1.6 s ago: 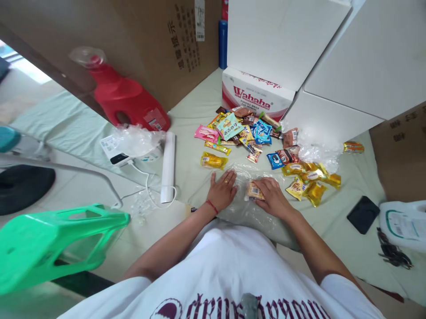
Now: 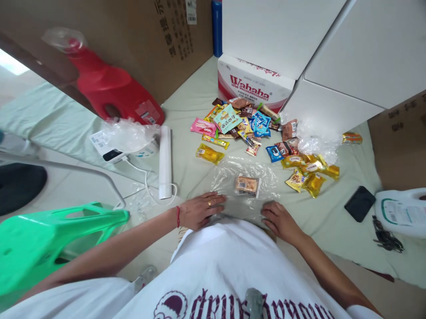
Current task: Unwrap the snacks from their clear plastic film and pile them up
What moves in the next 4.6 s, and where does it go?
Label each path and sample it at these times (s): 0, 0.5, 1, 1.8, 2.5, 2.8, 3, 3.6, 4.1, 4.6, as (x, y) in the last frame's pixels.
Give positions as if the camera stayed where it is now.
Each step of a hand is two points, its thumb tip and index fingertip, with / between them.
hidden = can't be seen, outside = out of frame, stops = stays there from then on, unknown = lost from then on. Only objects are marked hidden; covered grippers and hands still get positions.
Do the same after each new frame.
clear plastic film sheet: (245, 190) (246, 182) (246, 176) (252, 176) (246, 183) (236, 183) (237, 184) (238, 186) (248, 186) (250, 186)
left hand: (214, 218)/(226, 213) (221, 169)/(217, 175) (209, 165)/(213, 162) (244, 186)/(248, 178) (242, 189)/(247, 180) (240, 189)/(242, 189) (239, 188)/(243, 189) (232, 177)/(227, 172) (240, 178)/(244, 181) (245, 186)/(236, 179)
right hand: (264, 221)/(260, 216) (271, 185)/(272, 190) (264, 185)/(263, 184) (269, 167)/(269, 169) (253, 176)/(249, 177) (252, 187)/(239, 182) (252, 190)/(239, 183) (251, 195)/(239, 190) (248, 201)/(239, 191) (264, 194)/(265, 191)

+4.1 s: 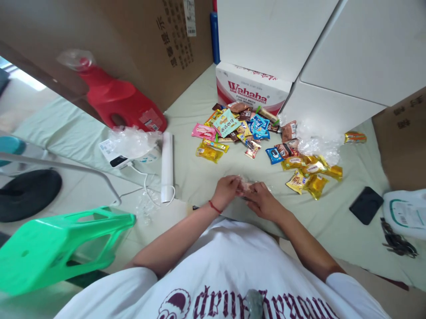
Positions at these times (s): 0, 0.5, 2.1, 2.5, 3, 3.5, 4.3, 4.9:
tan snack packet: (245, 188) (245, 189) (355, 138) (359, 139) stops
clear plastic film sheet: (245, 188) (247, 189) (355, 137) hidden hidden hidden hidden hidden
clear plastic film sheet: hidden hidden hidden (306, 147) (257, 183) (247, 191) (246, 184) (246, 174)
left hand: (239, 180)/(244, 184) (245, 188)/(236, 181) (220, 188)/(224, 186) (221, 189)/(224, 189) (249, 183)/(247, 180) (238, 180)/(232, 185) (231, 167)/(228, 167) (247, 176)/(245, 182)
right hand: (247, 203)/(239, 193) (264, 196)/(265, 193) (370, 128)/(371, 127) (312, 142)/(316, 143) (265, 184)/(267, 180) (265, 190)/(269, 176) (268, 179)/(269, 182) (262, 175)/(261, 178)

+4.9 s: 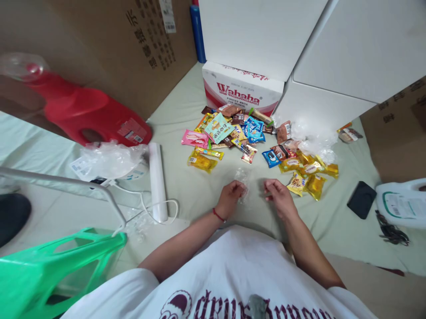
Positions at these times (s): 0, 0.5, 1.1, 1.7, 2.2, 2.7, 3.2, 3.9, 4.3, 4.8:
clear plastic film sheet: (245, 183) (241, 185) (253, 186) (249, 189) (250, 186) (247, 190) (262, 190) (252, 190) (242, 190) (257, 187)
right hand: (263, 183)/(261, 185) (258, 184)/(260, 186) (286, 174)/(286, 177) (232, 180)/(231, 179) (259, 218)/(251, 217) (269, 203)/(256, 196) (255, 204)/(244, 196) (271, 229)/(259, 227) (243, 179)/(241, 170) (232, 189)/(228, 181)

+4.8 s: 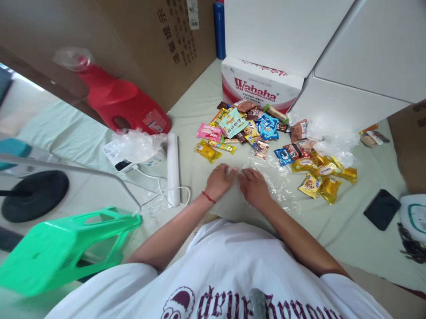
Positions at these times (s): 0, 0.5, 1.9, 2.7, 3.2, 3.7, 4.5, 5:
clear plastic film sheet: (266, 184) (263, 188) (257, 194) stops
dark blue snack packet: (283, 157) (283, 157) (282, 154) (255, 182) stops
blue snack packet: (269, 130) (269, 130) (269, 130) (269, 130) (269, 130) (269, 130) (257, 178) (253, 180)
left hand: (234, 171)/(231, 172) (234, 170)/(230, 176) (249, 179)/(244, 164) (244, 177)/(245, 164) (242, 174)/(243, 162) stops
right hand: (242, 184)/(238, 176) (263, 183)/(262, 177) (281, 158)/(288, 152) (254, 178)/(252, 176) (254, 189)/(252, 177) unknown

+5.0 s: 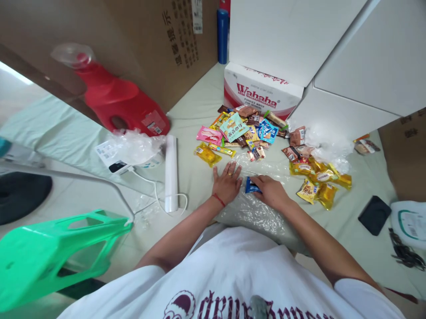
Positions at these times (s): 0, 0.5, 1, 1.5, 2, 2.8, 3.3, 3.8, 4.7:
clear plastic film sheet: (254, 199) (254, 199) (253, 191) (252, 179) (255, 180) (240, 185) (248, 186) (256, 189) (255, 190)
dark blue snack packet: (255, 187) (255, 187) (255, 187) (255, 187) (261, 186) (251, 189) (249, 187) (259, 186) (263, 194)
blue snack packet: (253, 184) (255, 183) (255, 183) (255, 183) (262, 182) (253, 184) (250, 183) (259, 184) (263, 192)
left hand: (241, 178)/(242, 167) (234, 183)/(236, 171) (219, 218)/(223, 217) (226, 162)/(224, 163) (255, 183)/(261, 183) (221, 167)/(228, 170) (242, 181)/(238, 188) (255, 186)/(256, 183) (264, 201)/(263, 188)
right hand: (255, 192)/(250, 178) (267, 210)/(262, 203) (276, 212)/(274, 215) (283, 178)/(284, 181) (262, 165)/(263, 159) (256, 195)/(243, 190) (254, 197)/(242, 194) (267, 188)/(264, 182) (263, 191)/(258, 182)

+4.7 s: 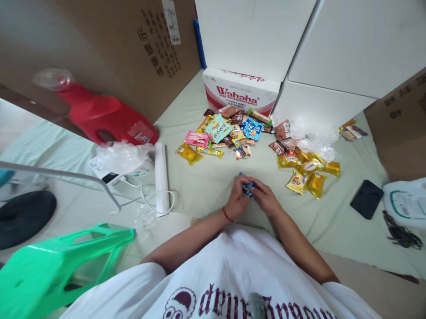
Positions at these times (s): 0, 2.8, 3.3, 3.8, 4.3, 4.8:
dark blue snack packet: (247, 189) (343, 132) stops
blue snack packet: (247, 187) (343, 131) stops
clear plastic film sheet: hidden (269, 148) (254, 175) (244, 179) (241, 174) (246, 178)
right hand: (249, 186)/(246, 179) (271, 152)/(276, 153) (268, 182)/(271, 186) (249, 179)/(243, 179) (273, 189)/(271, 187) (260, 177)/(262, 177)

